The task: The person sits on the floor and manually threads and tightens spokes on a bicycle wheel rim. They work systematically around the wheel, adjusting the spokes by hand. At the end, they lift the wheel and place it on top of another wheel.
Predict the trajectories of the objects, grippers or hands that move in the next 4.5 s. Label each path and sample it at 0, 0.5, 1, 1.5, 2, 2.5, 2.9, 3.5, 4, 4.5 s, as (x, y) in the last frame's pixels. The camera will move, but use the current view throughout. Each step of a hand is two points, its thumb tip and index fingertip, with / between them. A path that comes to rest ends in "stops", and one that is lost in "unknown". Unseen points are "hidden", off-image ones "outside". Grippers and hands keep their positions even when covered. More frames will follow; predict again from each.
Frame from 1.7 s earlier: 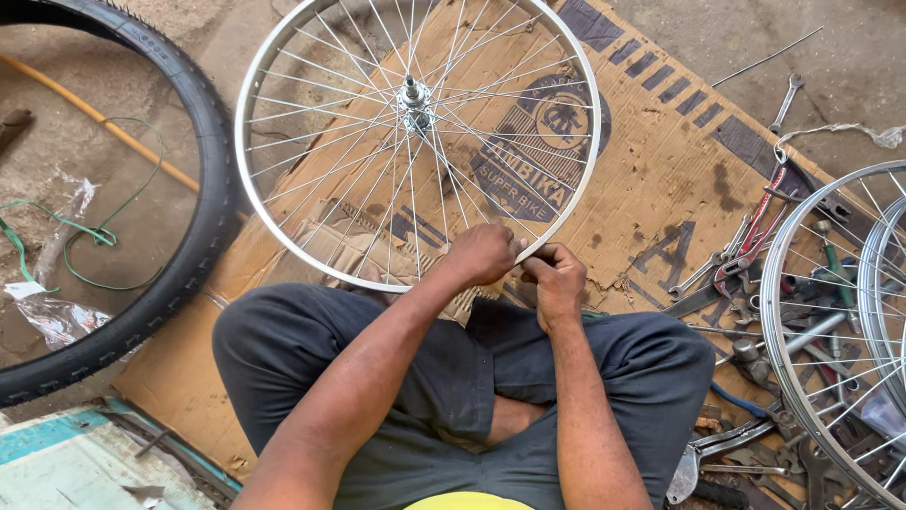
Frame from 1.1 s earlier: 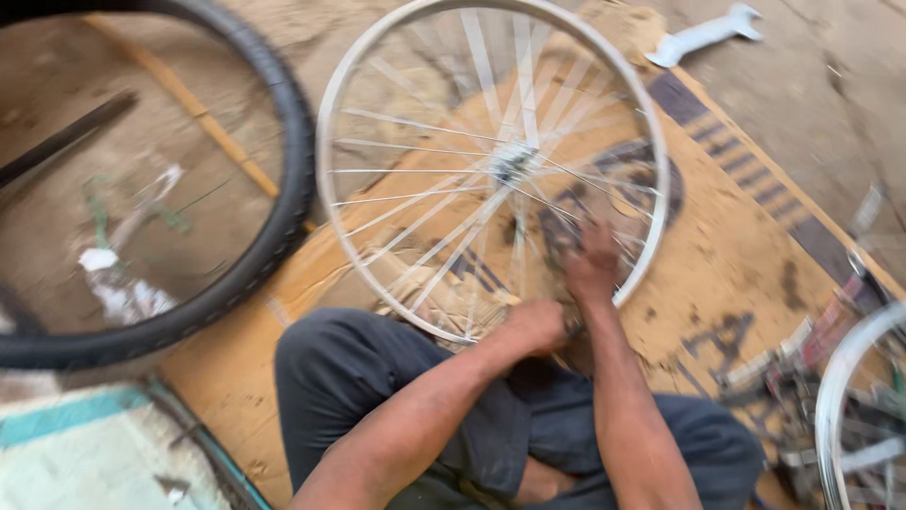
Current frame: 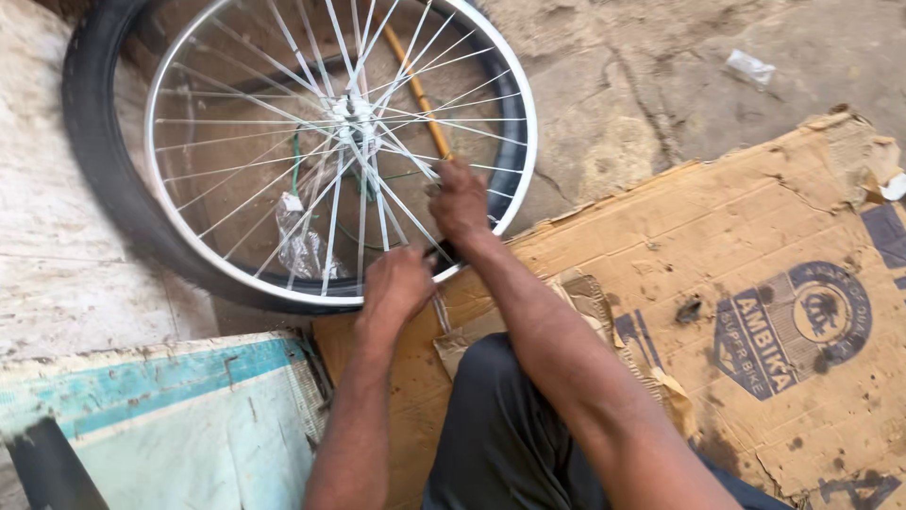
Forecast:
silver spoked bicycle wheel: (344, 130) (371, 160) hidden hidden hidden (353, 169) stops
silver spoked bicycle wheel: outside outside outside outside outside (843, 326) (288, 92) (299, 96) hidden hidden
clear plastic bag: hidden hidden outside outside outside outside (617, 200) (637, 205) (560, 129) (560, 129)
left hand: (432, 259)/(420, 260) (561, 283)/(543, 247) outside outside outside (649, 382)/(674, 372) (280, 219)/(273, 203) (404, 210)/(367, 173) outside outside
right hand: (424, 190)/(432, 170) (565, 263)/(607, 227) outside outside outside (867, 445)/(897, 435) (426, 143)/(437, 113) (597, 324)/(595, 320) outside outside

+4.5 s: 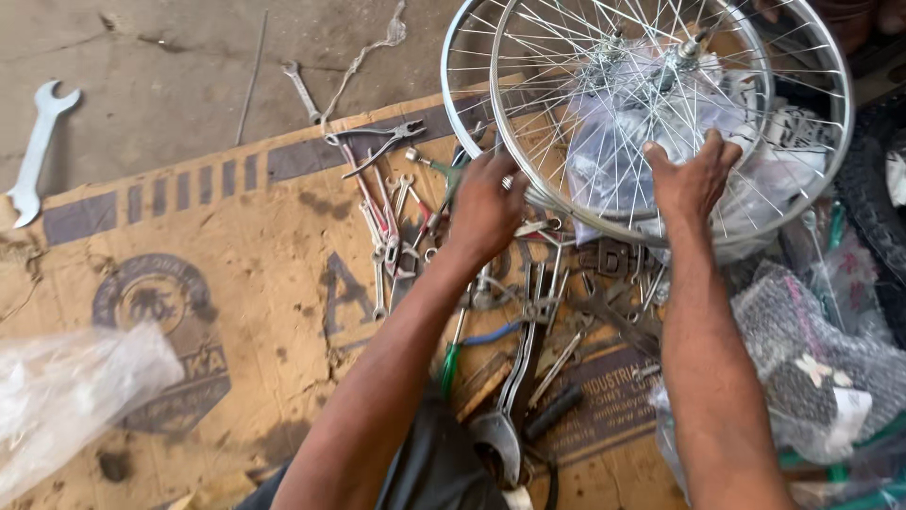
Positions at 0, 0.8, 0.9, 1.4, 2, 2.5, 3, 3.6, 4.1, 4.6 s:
silver spoked bicycle wheel: (606, 74) (641, 62) (641, 64) (637, 44) (26, 213) outside outside outside stops
silver spoked bicycle wheel: (675, 74) (703, 61) (706, 63) (702, 61) outside outside outside outside stops
clear plastic bag: (71, 397) (71, 397) (71, 397) (71, 397) (71, 397) (71, 397) (71, 397) (167, 240) (171, 237) (467, 123)
left hand: (523, 177)/(516, 172) (584, 135)/(582, 129) (584, 128)/(582, 119) (564, 140)/(564, 137) (50, 416)/(47, 418) outside outside outside (165, 422)/(161, 427) (335, 286)/(322, 275)
right hand: (646, 150)/(716, 131) (640, 172)/(693, 157) (639, 173)/(687, 162) (628, 175)/(652, 172) (178, 327)/(195, 302) outside outside (179, 360)/(142, 297) (297, 289)/(304, 280) (638, 105)/(614, 107)

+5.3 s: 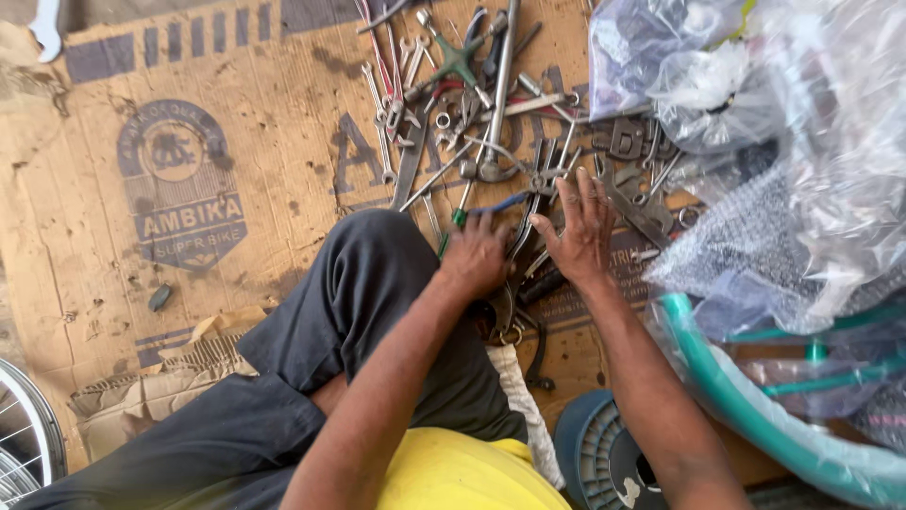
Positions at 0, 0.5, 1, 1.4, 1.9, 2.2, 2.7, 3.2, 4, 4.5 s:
left hand: (513, 262)/(503, 222) (484, 266)/(482, 247) (512, 204)/(508, 182) (496, 187)/(493, 178) (496, 208)/(502, 151) (460, 202)/(473, 160) (438, 192)/(443, 156) (422, 193)/(428, 158) (409, 192)/(412, 152) (455, 182)/(464, 140)
right hand: (538, 220)/(566, 182) (533, 203)/(559, 175) (525, 211)/(539, 196) (530, 224)/(551, 197) (513, 238)/(538, 216) (468, 241)/(494, 224) (446, 233)/(470, 220) (435, 234)/(458, 223) (422, 239)/(449, 221) (470, 216)/(494, 204)

